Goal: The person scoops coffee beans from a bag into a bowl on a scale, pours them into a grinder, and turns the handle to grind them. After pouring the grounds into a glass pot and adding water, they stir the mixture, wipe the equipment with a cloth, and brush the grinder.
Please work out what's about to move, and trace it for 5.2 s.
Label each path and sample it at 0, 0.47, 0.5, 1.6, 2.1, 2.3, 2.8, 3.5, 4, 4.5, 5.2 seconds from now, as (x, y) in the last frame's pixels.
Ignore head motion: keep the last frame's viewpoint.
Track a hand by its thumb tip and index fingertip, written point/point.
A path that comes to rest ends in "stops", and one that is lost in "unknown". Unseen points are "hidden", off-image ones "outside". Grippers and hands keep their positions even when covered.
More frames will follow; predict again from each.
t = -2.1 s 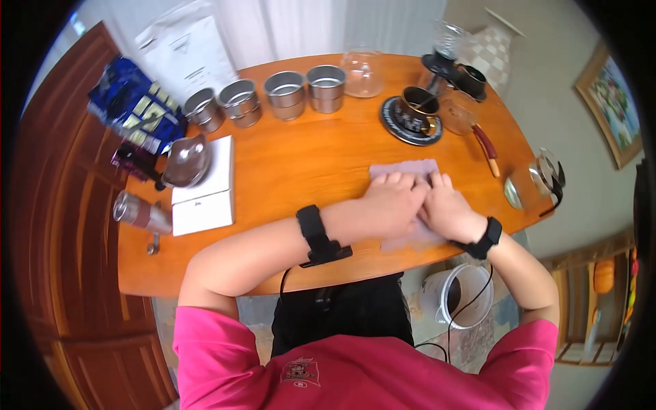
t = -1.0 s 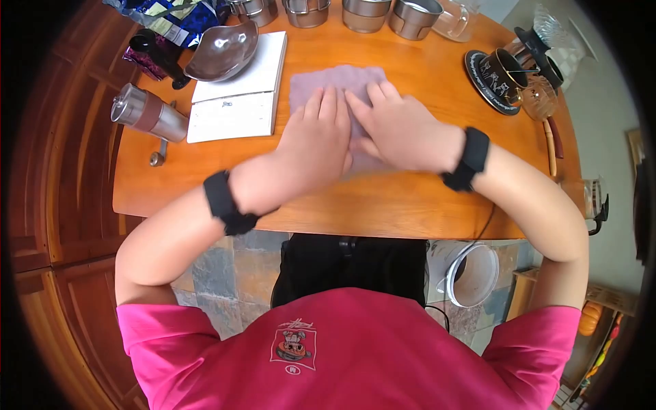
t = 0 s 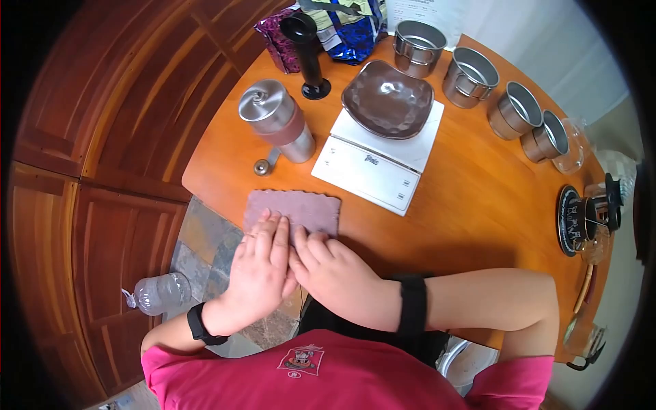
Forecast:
purple and grey cloth: (290, 223) (223, 185) (221, 181) (360, 259) (496, 272) (523, 272) (550, 313) (555, 284) (554, 278) (559, 310) (555, 321)
left hand: (292, 269)/(283, 221) (221, 216)/(217, 184) (219, 212)/(216, 180) (343, 306)/(359, 258) (473, 308)/(503, 268) (508, 302)/(533, 269) (533, 336)/(555, 314) (533, 303)/(560, 277) (535, 297)/(555, 276) (547, 308)/(563, 302) (531, 331)/(554, 323)
right hand: (311, 272)/(303, 246) (230, 235)/(228, 220) (228, 231)/(225, 214) (383, 310)/(369, 286) (495, 318)/(501, 291) (519, 317)/(531, 289) (536, 351)/(554, 328) (538, 320)/(561, 292) (540, 309)/(554, 292) (562, 322)/(564, 311) (547, 339)/(555, 328)

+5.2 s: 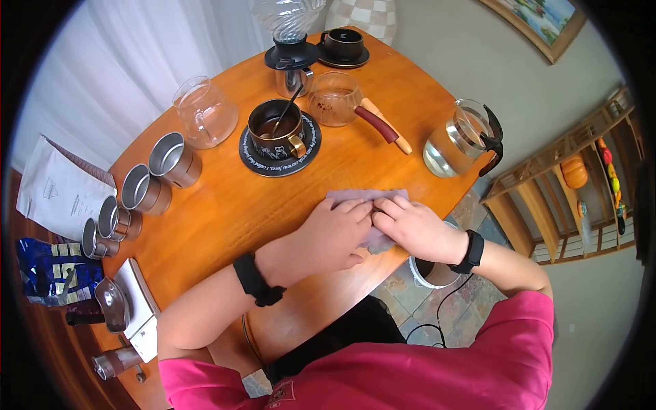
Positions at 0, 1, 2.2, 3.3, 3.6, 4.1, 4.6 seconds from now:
purple and grey cloth: (371, 213) (462, 102) (436, 163) (412, 98) (409, 90) (377, 10) (214, 291)
left hand: (357, 258)/(373, 216) (330, 319)/(347, 299) (290, 327)/(303, 305) (270, 321)/(282, 295) (271, 318)/(282, 296) (271, 344)/(278, 325) (251, 358)/(251, 334)
right hand: (391, 232)/(381, 217) (489, 127)/(486, 124) (459, 160)/(447, 145) (422, 100)/(423, 90) (408, 91)/(412, 87) (397, 20)/(387, 2) (272, 311)/(245, 294)

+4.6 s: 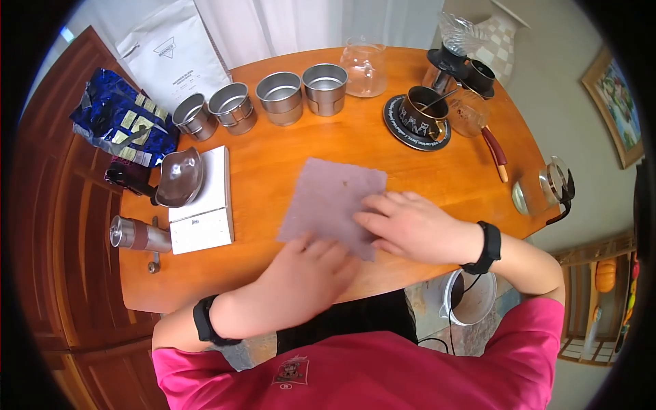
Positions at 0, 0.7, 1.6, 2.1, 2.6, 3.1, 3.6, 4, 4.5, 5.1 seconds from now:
purple and grey cloth: (334, 205) (327, 140) (261, 173) (297, 246) (324, 198) (339, 199) (346, 149) (351, 138) (335, 159) (365, 205)
steel cup with folding handles: (195, 117) (195, 117) (197, 118) (200, 118) (185, 91) (254, 161) (317, 161) (322, 157) (321, 176) (341, 189)
left hand: (332, 286)/(353, 258) (335, 195)/(331, 157) (198, 122)/(180, 100) (204, 123)/(188, 106) (193, 105)/(170, 80) (250, 185)/(240, 117) (322, 190)/(302, 119) (326, 185)/(290, 121) (322, 197)/(307, 142) (329, 214)/(327, 158)
right hand: (382, 246)/(365, 219) (343, 166)/(336, 135) (254, 203)/(244, 173) (317, 281)/(286, 252) (333, 221)/(323, 192) (353, 209)/(346, 198) (352, 146)/(336, 133) (362, 140)/(342, 128) (348, 164)/(344, 157) (341, 178)/(319, 175)

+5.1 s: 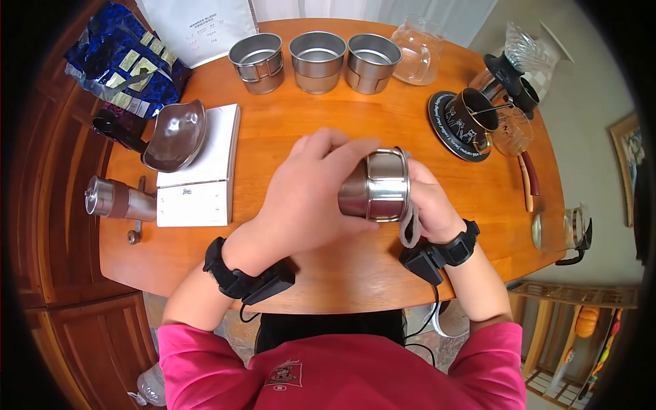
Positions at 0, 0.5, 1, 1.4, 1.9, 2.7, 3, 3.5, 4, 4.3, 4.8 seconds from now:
purple and grey cloth: (410, 217) (418, 199) (414, 240) (428, 187) (415, 205) (447, 149) (390, 151) (382, 155) (440, 151) (438, 133) (435, 140)
steel cup with folding handles: (374, 186) (368, 179) (377, 195) (366, 168) (364, 203) (375, 172) (339, 170) (350, 161) (362, 152) (375, 149) (369, 129)
left hand: (360, 216)/(377, 148) (369, 215)/(364, 137) (375, 233)/(378, 158) (375, 196)/(350, 122) (351, 152)/(363, 182) (374, 206)/(364, 152) (344, 153)/(365, 147) (346, 159)/(362, 128) (364, 183)/(352, 114) (371, 194)/(354, 110) (355, 161)/(324, 87)
right hand: (387, 177)/(359, 166) (399, 193)/(379, 173) (388, 220)/(359, 191) (417, 184)/(400, 167) (383, 227)/(363, 199) (468, 142)/(457, 117) (378, 209)/(375, 175) (369, 210)/(381, 155) (402, 194)/(424, 137) (439, 154)/(416, 123) (411, 174)/(397, 149)

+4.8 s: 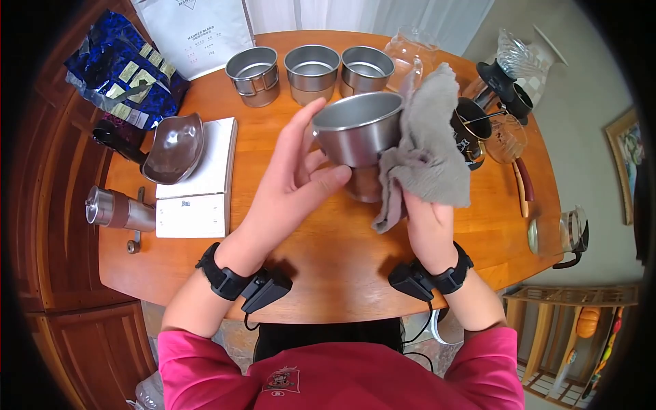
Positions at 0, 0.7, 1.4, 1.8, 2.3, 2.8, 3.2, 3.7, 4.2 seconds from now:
purple and grey cloth: (425, 152) (414, 136) (417, 179) (413, 186) (378, 227) (388, 196) (390, 193) (391, 189) (398, 176)
steel cup with folding handles: (361, 143) (365, 192) (354, 172) (355, 170) (355, 171) (358, 169) (375, 184) (356, 184) (203, 21)
left hand: (347, 175)/(317, 102) (353, 210)/(354, 133) (346, 195)/(333, 121) (369, 208)/(327, 116) (350, 198)/(344, 117) (355, 205)/(383, 156) (378, 222)/(420, 200) (337, 203)/(377, 143) (223, 13)/outside
right hand: (403, 186)/(389, 162) (426, 171)/(406, 135) (417, 164)/(377, 147) (414, 158)/(372, 146) (395, 168)/(363, 156) (366, 222)/(353, 196) (370, 206)/(352, 186) (386, 209)/(372, 182) (399, 181)/(395, 150)

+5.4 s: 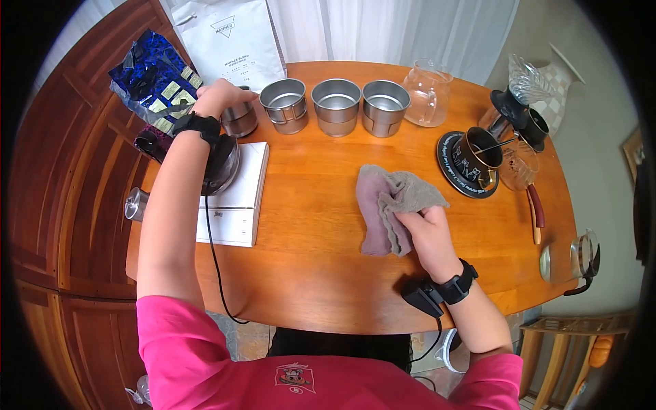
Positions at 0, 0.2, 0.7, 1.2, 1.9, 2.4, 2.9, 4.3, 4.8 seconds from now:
purple and grey cloth: (394, 205) (394, 205) (394, 206) (393, 207) (393, 209) (392, 206) (391, 207) (395, 173) (400, 231)
steel cup with folding handles: (284, 106) (284, 106) (284, 106) (284, 106) (284, 106) (291, 104) (291, 91) (351, 203) (362, 213)
left hand: (258, 96)/(230, 99) (258, 98)/(227, 103) (250, 112)/(229, 107) (256, 105)/(228, 111) (257, 105)/(227, 106) (299, 118)/(272, 90) (295, 113)/(276, 56) (327, 171)/(354, 183) (333, 180)/(353, 188)

